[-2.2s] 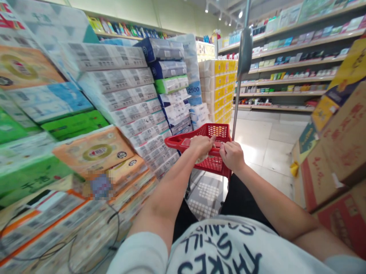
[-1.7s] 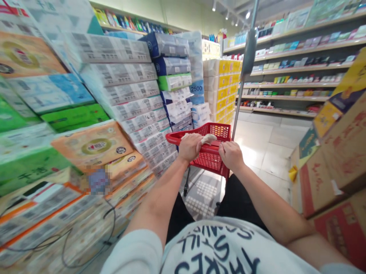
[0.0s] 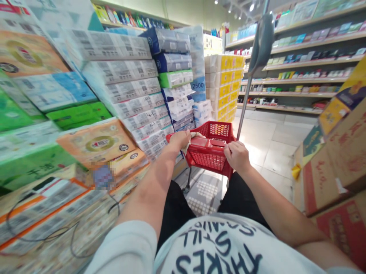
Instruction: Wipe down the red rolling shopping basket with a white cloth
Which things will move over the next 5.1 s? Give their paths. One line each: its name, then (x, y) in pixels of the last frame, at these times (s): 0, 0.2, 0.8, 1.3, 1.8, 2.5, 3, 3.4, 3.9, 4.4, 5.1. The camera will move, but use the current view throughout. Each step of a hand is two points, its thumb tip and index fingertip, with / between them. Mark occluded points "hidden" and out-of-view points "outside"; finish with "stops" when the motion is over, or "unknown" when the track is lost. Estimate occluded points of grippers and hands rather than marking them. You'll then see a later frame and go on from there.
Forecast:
white cloth: (189, 140) (191, 138) (187, 140) (186, 140) (185, 140) (195, 140) (204, 140) (212, 153) (212, 142) (218, 150) (211, 142)
left hand: (189, 138)/(188, 137) (186, 142)/(188, 137) (185, 138)/(185, 139) (181, 138)/(182, 141) (182, 138)/(182, 141) unknown
right hand: (226, 146)/(228, 154) (226, 146)/(228, 154) (227, 146)/(229, 154) (226, 145)/(227, 153) (225, 145)/(226, 153) (221, 143)/(222, 150) (222, 143)/(222, 149) (221, 143)/(222, 149) (221, 143)/(221, 149) (225, 144)/(222, 149) (227, 145)/(223, 147)

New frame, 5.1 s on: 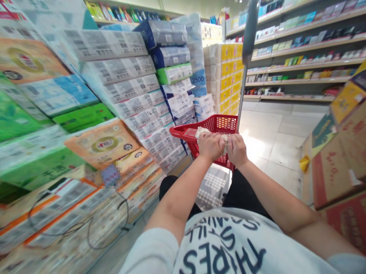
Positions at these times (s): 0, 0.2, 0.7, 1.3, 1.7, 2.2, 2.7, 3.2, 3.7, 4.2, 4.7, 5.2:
left hand: (222, 138)/(219, 140) (226, 141)/(222, 142) (222, 148)/(220, 140) (225, 138)/(220, 141) (224, 141)/(221, 141) (221, 137)/(219, 140) (221, 149)/(219, 139) (222, 138)/(219, 141) (223, 141)/(225, 133) (227, 137)/(225, 136) (224, 143)/(222, 138) (224, 140)/(222, 138)
right hand: (230, 140)/(225, 141) (229, 140)/(225, 142) (229, 141)/(225, 143) (229, 140)/(225, 142) (230, 141)/(226, 142) (227, 140)/(223, 141) (228, 140)/(225, 142) (227, 140)/(223, 141) (229, 140)/(224, 136) stops

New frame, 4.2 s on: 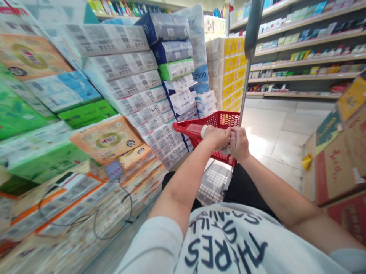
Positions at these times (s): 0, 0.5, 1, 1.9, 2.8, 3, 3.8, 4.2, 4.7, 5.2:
white cloth: (216, 139) (212, 133) (210, 133) (214, 135) (210, 132) (209, 132) (209, 133) (210, 135) (214, 140) (217, 144)
left hand: (229, 134)/(228, 134) (227, 140)/(224, 135) (226, 138)/(224, 135) (227, 135)/(224, 137) (223, 140)/(222, 136) (223, 139)/(221, 135) (223, 141)/(222, 135) (225, 133)/(222, 137) (227, 134)/(221, 138) (224, 141)/(222, 140)

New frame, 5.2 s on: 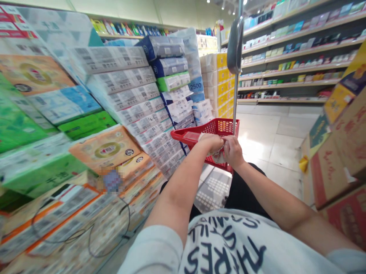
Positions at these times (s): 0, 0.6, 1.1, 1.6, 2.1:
white cloth: (214, 150) (214, 147) (209, 141) (209, 140) (199, 136)
left hand: (220, 146)/(219, 146) (224, 141)/(221, 144) (222, 141)/(220, 144) (220, 149)/(218, 142) (203, 141)/(203, 134)

